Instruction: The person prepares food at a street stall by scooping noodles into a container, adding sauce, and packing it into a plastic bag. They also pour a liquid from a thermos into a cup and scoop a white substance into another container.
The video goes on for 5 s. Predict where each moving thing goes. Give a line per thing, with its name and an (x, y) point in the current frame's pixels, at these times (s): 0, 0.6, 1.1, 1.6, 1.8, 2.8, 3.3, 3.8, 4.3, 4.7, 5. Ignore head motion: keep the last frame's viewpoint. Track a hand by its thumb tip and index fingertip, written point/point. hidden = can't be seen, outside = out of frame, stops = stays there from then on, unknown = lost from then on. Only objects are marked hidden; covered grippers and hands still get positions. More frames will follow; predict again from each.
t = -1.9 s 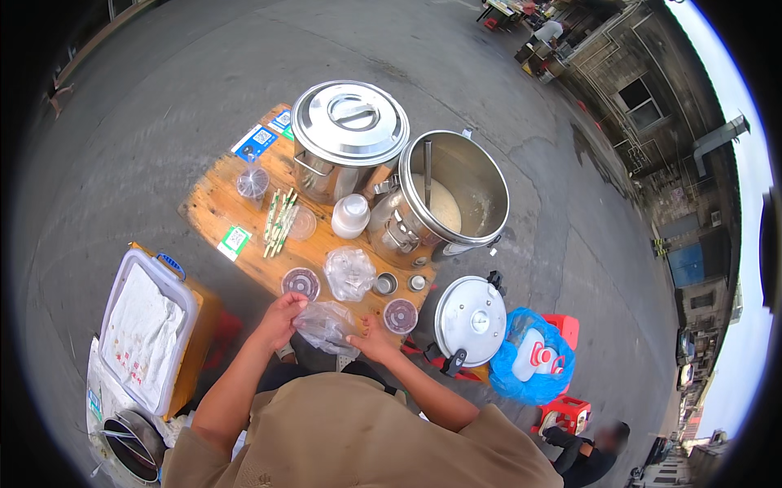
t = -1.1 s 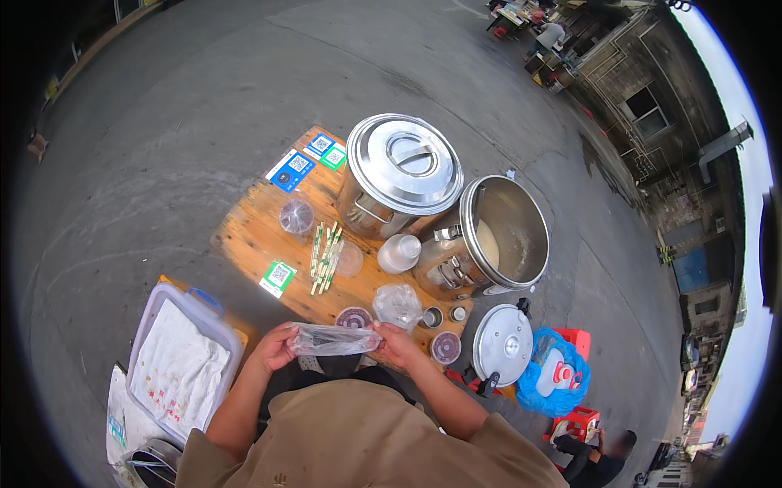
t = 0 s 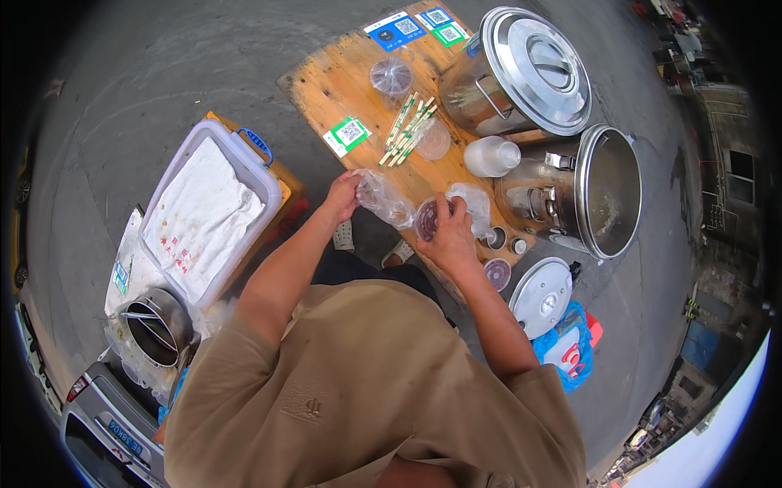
clear plastic bag: (384, 199) (394, 197) (403, 201) (404, 202) (408, 204) (400, 200) (409, 202) (415, 204) (411, 203) (404, 198) (417, 224)
lidded cup of dark porridge: (430, 221) (415, 203) (409, 200) stops
left hand: (360, 172)/(365, 172) (381, 186)/(384, 187) (372, 184)/(376, 189) (377, 196)/(378, 192) (379, 197)/(379, 193) (379, 188)/(380, 191) (390, 199)/(390, 199) (401, 208)/(400, 200) (422, 222)/(423, 215) (428, 226)/(433, 220) (421, 208)/(431, 204)
right hand: (425, 241)/(442, 194) (407, 226)/(422, 180) (426, 219)/(431, 210) (463, 214)/(467, 212) (477, 233)/(480, 230) (418, 204)/(410, 194) (435, 200)/(436, 196) (437, 209)/(436, 207) (443, 223)/(438, 212) (419, 205)/(418, 191) (415, 219)/(407, 215)

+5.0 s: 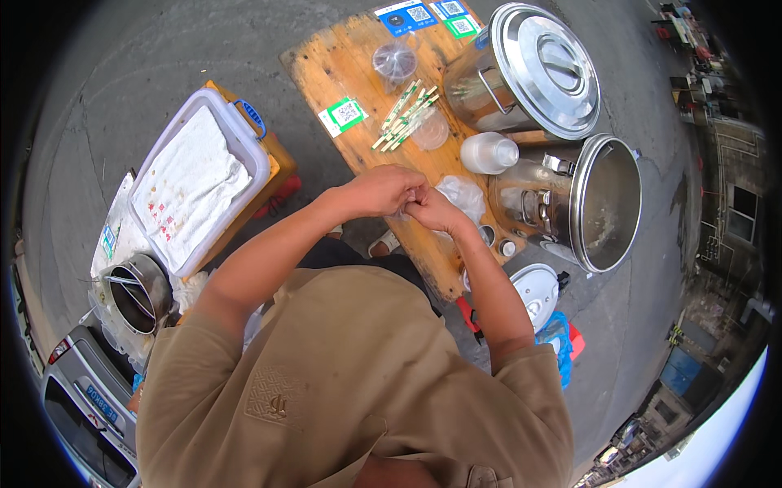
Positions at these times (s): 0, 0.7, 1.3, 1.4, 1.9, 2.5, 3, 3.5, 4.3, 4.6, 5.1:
clear plastic bag: (402, 212) (387, 203) (398, 196) (395, 196) (393, 195) (390, 187) (386, 196) (336, 102) (331, 68) stops
lidded cup of dark porridge: (394, 192) (394, 192) (394, 192) (394, 192) (394, 192) (394, 192) (385, 197) (333, 101) (331, 68) stops
steel pot lid with handle: (547, 70) (547, 70) (547, 70) (547, 70) (547, 70) (547, 70) (547, 70) (547, 70) (551, 68) (549, 63) (625, 161)
left hand: (407, 195)/(418, 192) (402, 182)/(404, 188) (392, 190)/(396, 183) (380, 184)/(383, 177) (351, 169)/(351, 161) (414, 207)/(418, 188) (388, 159)/(393, 174) (295, 168)/(306, 174) (301, 210)/(304, 215) (302, 204)/(304, 208) (319, 208)/(320, 212)
right hand: (401, 207)/(394, 202) (401, 209)/(398, 197) (406, 205)/(417, 209) (410, 209)/(418, 216) (420, 205)/(428, 216) (411, 195)/(412, 192) (398, 183)/(399, 186) (342, 86)/(343, 95) (560, 57)/(583, 71) (560, 51)/(583, 63) (637, 154)/(647, 147)

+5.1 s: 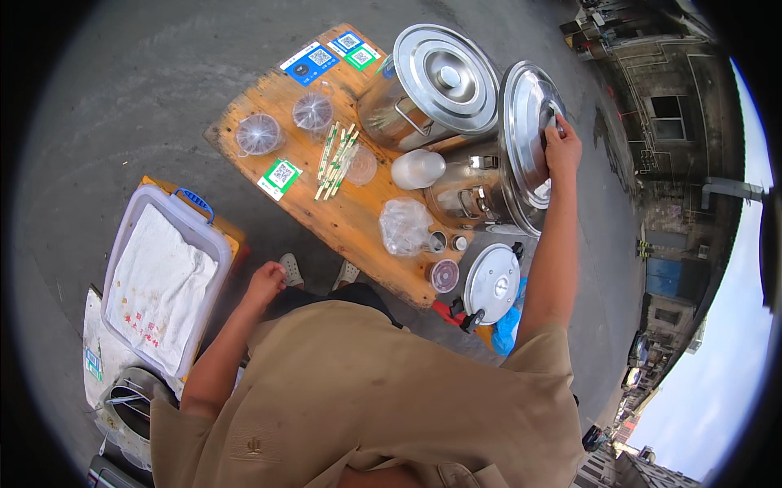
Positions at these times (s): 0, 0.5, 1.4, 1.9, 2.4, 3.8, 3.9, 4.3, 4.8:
steel pot lid with handle: (538, 137) (531, 172) (537, 179) stops
clear plastic bag: hidden hidden hidden (291, 393) (299, 386) (316, 360) (327, 357) (348, 342) (387, 313)
left hand: (283, 270)/(285, 272) (323, 251)/(322, 252) (341, 328)/(340, 327) (327, 407)/(324, 401) (317, 412)/(315, 406) (306, 364)/(307, 357) (311, 355)/(314, 353) (337, 340)/(328, 334) (377, 310)/(365, 299)
right hand: (547, 126)/(554, 116) (545, 169)/(549, 158) (386, 235)/(380, 226) (278, 386)/(276, 385) (297, 381)/(295, 377) (310, 358)/(311, 356) (321, 349)/(325, 348) (352, 328)/(359, 329) (402, 301)/(412, 283)

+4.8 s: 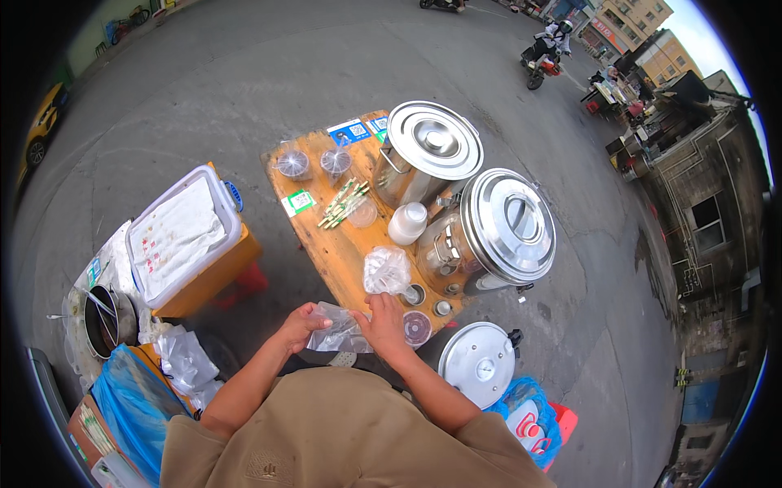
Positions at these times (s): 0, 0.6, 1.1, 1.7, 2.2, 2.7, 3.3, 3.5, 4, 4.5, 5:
lidded cup of dark porridge: (415, 327) (415, 327) (415, 327) (415, 327) (412, 327) (403, 326) (370, 312) (377, 313) stops
clear plastic bag: (338, 329) (360, 306) (368, 316) (354, 309) (336, 284) (363, 312) (367, 311) (375, 313) stops
left hand: (331, 323)/(326, 312) (346, 295)/(348, 290) (366, 300)/(371, 292) (326, 281)/(336, 286) (316, 264)/(321, 265) (347, 296)/(352, 298) (358, 299)/(362, 302) (360, 293)/(360, 286) (365, 267)/(365, 265) stops
right hand: (352, 315)/(367, 302) (373, 321)/(373, 325) (368, 309)/(374, 291) (391, 323)/(380, 312) (398, 341)/(420, 314) (393, 341)/(416, 312) (376, 300)/(400, 284) (385, 279)/(391, 273) (382, 281)/(379, 270) (384, 277)/(388, 274) (388, 275)/(391, 271)

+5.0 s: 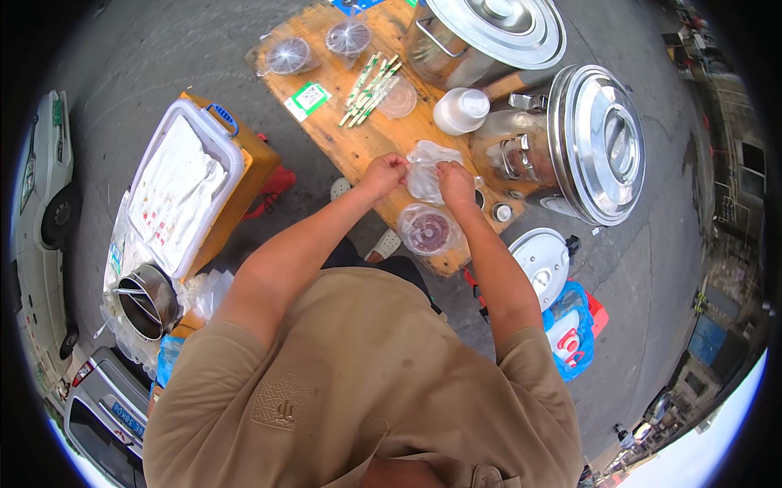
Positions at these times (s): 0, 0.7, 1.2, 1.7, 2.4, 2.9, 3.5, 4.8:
small plastic spoon: hidden (440, 185) (452, 213) (428, 233) (432, 236) hidden hidden hidden
left hand: (411, 166)/(410, 167) (439, 186)/(434, 182) (431, 207)/(423, 186) (412, 224)/(413, 219) (412, 236)/(412, 234) (426, 260)/(433, 247) (436, 254)/(442, 248) (435, 229)/(435, 222)
right hand: (436, 171)/(439, 166) (441, 172)/(441, 170) (457, 226)/(461, 221) (430, 235)/(432, 226) (456, 243)/(454, 241) (431, 252)/(436, 243) (438, 232)/(433, 229) (442, 242)/(448, 243)

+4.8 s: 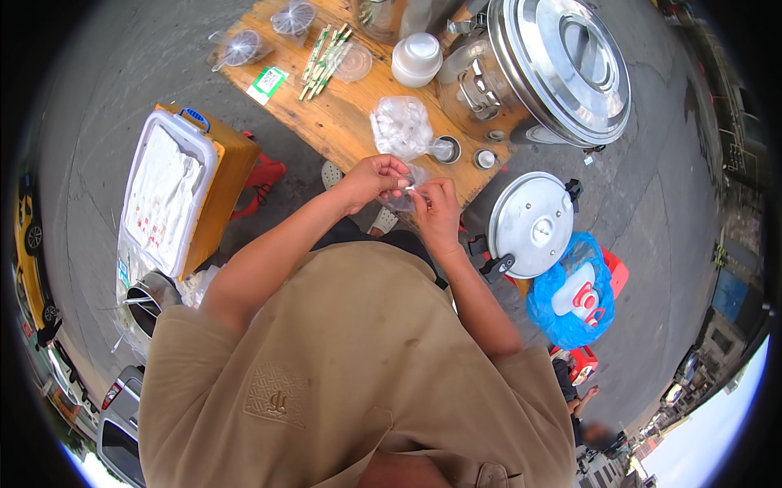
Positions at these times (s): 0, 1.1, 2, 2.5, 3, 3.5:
lidded cup of dark porridge: (404, 189) (404, 189) (404, 189) (312, 143) (235, 8) outside
clear plastic bag: (404, 189) (402, 191) (406, 191) (314, 142) (240, 7) outside
left hand: (405, 181)/(405, 174) (361, 170)/(357, 166) (404, 172)/(409, 181) (308, 113)/(314, 116) (242, 202)/(244, 203) (285, 246)/(288, 247)
right hand: (415, 194)/(421, 193) (436, 205)/(439, 210) (403, 194)/(408, 185) (321, 125)/(328, 132) outside outside

